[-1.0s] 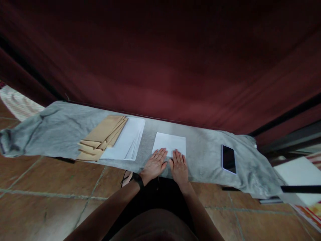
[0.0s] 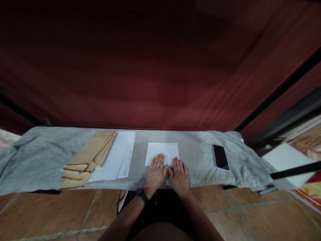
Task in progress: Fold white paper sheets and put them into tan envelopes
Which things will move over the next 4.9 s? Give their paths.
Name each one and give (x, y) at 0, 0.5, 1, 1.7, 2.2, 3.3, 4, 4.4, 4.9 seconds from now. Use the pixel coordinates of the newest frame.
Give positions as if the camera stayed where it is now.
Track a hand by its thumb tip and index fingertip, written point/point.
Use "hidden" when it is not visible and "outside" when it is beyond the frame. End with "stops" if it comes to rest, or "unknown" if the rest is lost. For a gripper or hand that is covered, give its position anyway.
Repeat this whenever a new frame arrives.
left hand: (165, 168)/(164, 157) (160, 164)/(158, 154) (159, 165)/(159, 155) (157, 162)/(151, 154) (150, 163)/(146, 154) (153, 155)/(149, 148) (162, 153)/(162, 146) (158, 151)/(156, 144) (152, 152)/(149, 145)
right hand: (171, 170)/(174, 160) (171, 167)/(173, 159) (163, 165)/(163, 157) (172, 164)/(174, 155) (175, 164)/(179, 156) (173, 155)/(176, 148) (165, 152)/(165, 146) (166, 151)/(169, 145) (174, 152)/(177, 145)

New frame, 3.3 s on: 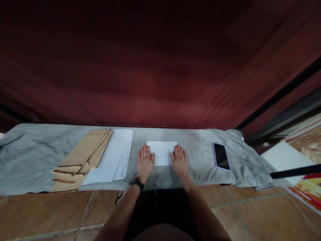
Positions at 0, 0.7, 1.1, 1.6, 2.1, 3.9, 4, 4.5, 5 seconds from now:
folded white paper sheet: (161, 153) (161, 153) (161, 153) (161, 153) (161, 153) (164, 154) (164, 153) (166, 146) (162, 156)
left hand: (152, 155)/(147, 147) (161, 153)/(161, 145) (157, 150)/(155, 143) (150, 151)/(147, 144) (162, 155)/(162, 146) (153, 153)/(152, 152) (154, 151)/(153, 151) (157, 153)/(156, 148) (153, 158)/(151, 147)
right hand: (172, 154)/(176, 147) (164, 151)/(164, 145) (166, 150)/(168, 143) (173, 151)/(177, 144) (168, 154)/(168, 147) (160, 170)/(162, 157) (162, 168)/(161, 156) (174, 154)/(171, 147) (178, 162)/(178, 154)

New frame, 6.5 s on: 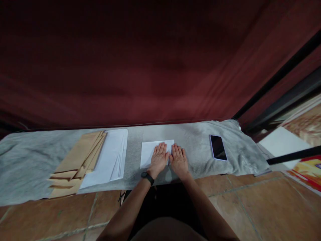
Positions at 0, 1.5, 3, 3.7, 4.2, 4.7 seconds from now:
left hand: (167, 153)/(166, 145) (150, 152)/(147, 144) (146, 165)/(143, 155) (163, 152)/(161, 144) (159, 151)/(159, 143) (152, 152)/(150, 143)
right hand: (171, 155)/(173, 146) (166, 150)/(168, 142) (174, 163)/(175, 153) (174, 163)/(175, 153) (164, 155)/(164, 147) (167, 153)/(168, 145)

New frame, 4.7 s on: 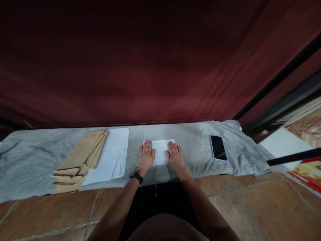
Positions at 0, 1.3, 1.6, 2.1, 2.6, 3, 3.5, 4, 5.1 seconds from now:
left hand: (153, 151)/(151, 142) (154, 162)/(151, 153) (167, 157)/(165, 148) (164, 148)/(161, 140) (162, 154)/(163, 146) (157, 153)/(155, 144) (148, 156)/(144, 147) (165, 162)/(165, 152) (164, 162)/(166, 153)
right hand: (167, 152)/(169, 144) (171, 164)/(173, 154) (172, 164)/(173, 154) (172, 164)/(173, 154) (165, 154)/(165, 147) (168, 152)/(169, 144) (174, 152)/(176, 144) (167, 168)/(166, 159) (168, 172)/(166, 161)

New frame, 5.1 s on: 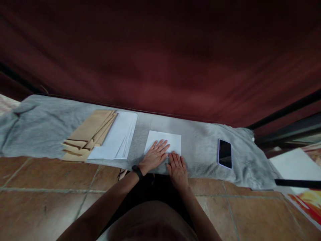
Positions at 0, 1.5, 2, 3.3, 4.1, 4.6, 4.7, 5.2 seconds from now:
left hand: (167, 155)/(170, 146) (164, 166)/(165, 153) (163, 161)/(162, 148) (166, 150)/(165, 139) (156, 144)/(155, 133) (157, 144)/(157, 135) (157, 144)/(157, 135) (161, 144)/(159, 135)
right hand: (169, 165)/(170, 155) (166, 151)/(166, 143) (171, 148)/(174, 140) (171, 148)/(174, 140) (170, 146)/(173, 139) (163, 143)/(165, 136) (166, 143)/(168, 136) (173, 145)/(176, 137)

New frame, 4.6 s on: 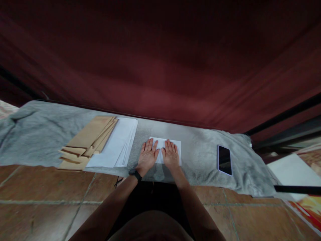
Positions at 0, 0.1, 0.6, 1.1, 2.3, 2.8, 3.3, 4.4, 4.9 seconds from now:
left hand: (158, 151)/(157, 141) (158, 151)/(157, 141) (161, 150)/(159, 141) (167, 151)/(165, 142) (155, 153)/(152, 143) (160, 168)/(163, 157) (157, 170)/(156, 157) (154, 170)/(153, 159) (168, 169)/(168, 158)
right hand: (164, 150)/(166, 142) (166, 150)/(168, 142) (173, 151)/(176, 143) (173, 152)/(176, 143) (164, 157)/(167, 148) (167, 163)/(170, 153) (175, 168)/(179, 158) (173, 173)/(176, 162) (174, 173)/(177, 162)

